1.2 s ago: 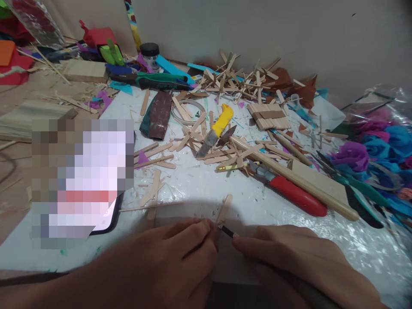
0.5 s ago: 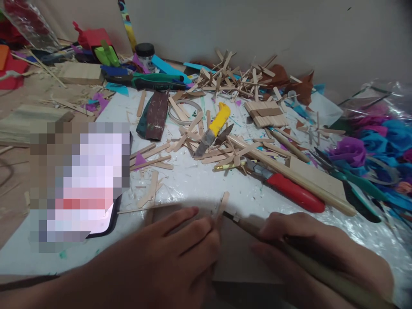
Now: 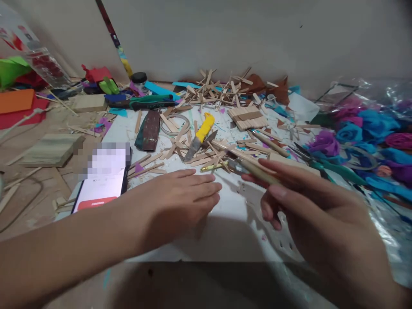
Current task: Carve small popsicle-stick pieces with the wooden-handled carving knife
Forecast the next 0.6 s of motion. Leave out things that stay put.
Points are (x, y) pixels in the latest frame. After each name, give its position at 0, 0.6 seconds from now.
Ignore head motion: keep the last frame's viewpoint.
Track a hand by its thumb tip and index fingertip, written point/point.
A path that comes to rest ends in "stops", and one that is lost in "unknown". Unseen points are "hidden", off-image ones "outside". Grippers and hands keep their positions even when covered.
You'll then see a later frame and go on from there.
wooden-handled carving knife: (264, 175) (270, 209)
small popsicle stick piece: (202, 225) (217, 210)
left hand: (208, 202)/(215, 207) (204, 202)/(207, 211)
right hand: (265, 185)/(257, 168) (255, 203)/(251, 208)

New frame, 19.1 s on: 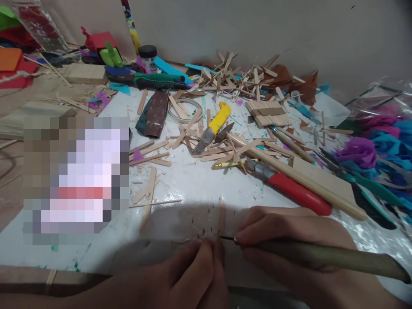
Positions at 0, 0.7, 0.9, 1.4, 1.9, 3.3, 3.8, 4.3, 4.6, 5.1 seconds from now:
wooden-handled carving knife: (309, 255) (311, 266) (298, 282) (292, 292) (311, 259) (292, 248) (280, 236) (269, 225) (274, 228) (302, 231)
small popsicle stick piece: hidden (224, 233) (225, 235) (228, 244) hidden (232, 261) (231, 265) (232, 264) stops
right hand: (236, 245)/(246, 260) (239, 249)/(246, 261) (246, 261)/(242, 267) (246, 275)/(234, 275) (250, 249)/(251, 247) (243, 253)/(244, 246) unknown

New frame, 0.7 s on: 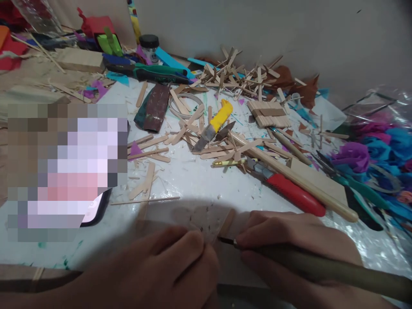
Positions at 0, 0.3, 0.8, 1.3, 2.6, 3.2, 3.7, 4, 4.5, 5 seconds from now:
wooden-handled carving knife: (309, 266) (296, 282) (290, 292) (309, 260) (291, 248) (280, 237) (270, 226) (276, 228) (302, 232) (309, 237)
small popsicle stick piece: (223, 232) (224, 234) (226, 243) hidden (229, 259) (228, 264) (229, 262) (229, 261) (232, 262) (228, 266)
left hand: (213, 255)/(202, 268) (216, 254)/(203, 267) (207, 247)/(205, 269) unknown
right hand: (237, 248)/(244, 261) (243, 259)/(240, 267) (243, 273)/(233, 274) (247, 248)/(249, 247) (241, 252)/(242, 245) unknown

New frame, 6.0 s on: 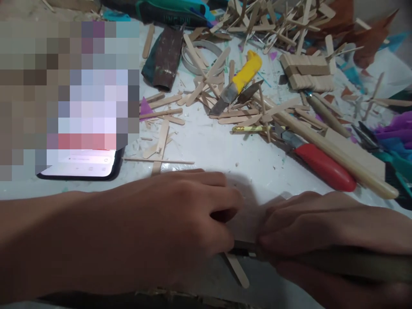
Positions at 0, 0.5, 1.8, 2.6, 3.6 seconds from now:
wooden-handled carving knife: (328, 262) (326, 261) (322, 305) (319, 277) (306, 284)
small popsicle stick piece: (233, 262) (232, 262) (231, 284) stops
left hand: (211, 237)/(203, 259) (213, 240)/(202, 257) (206, 303)/(225, 278) (213, 308)/(222, 273) outside/(224, 276)
right hand: (259, 262)/(271, 259) (254, 248)/(269, 258) (257, 291)/(243, 308) (247, 269)/(251, 287) (250, 275)/(246, 290)

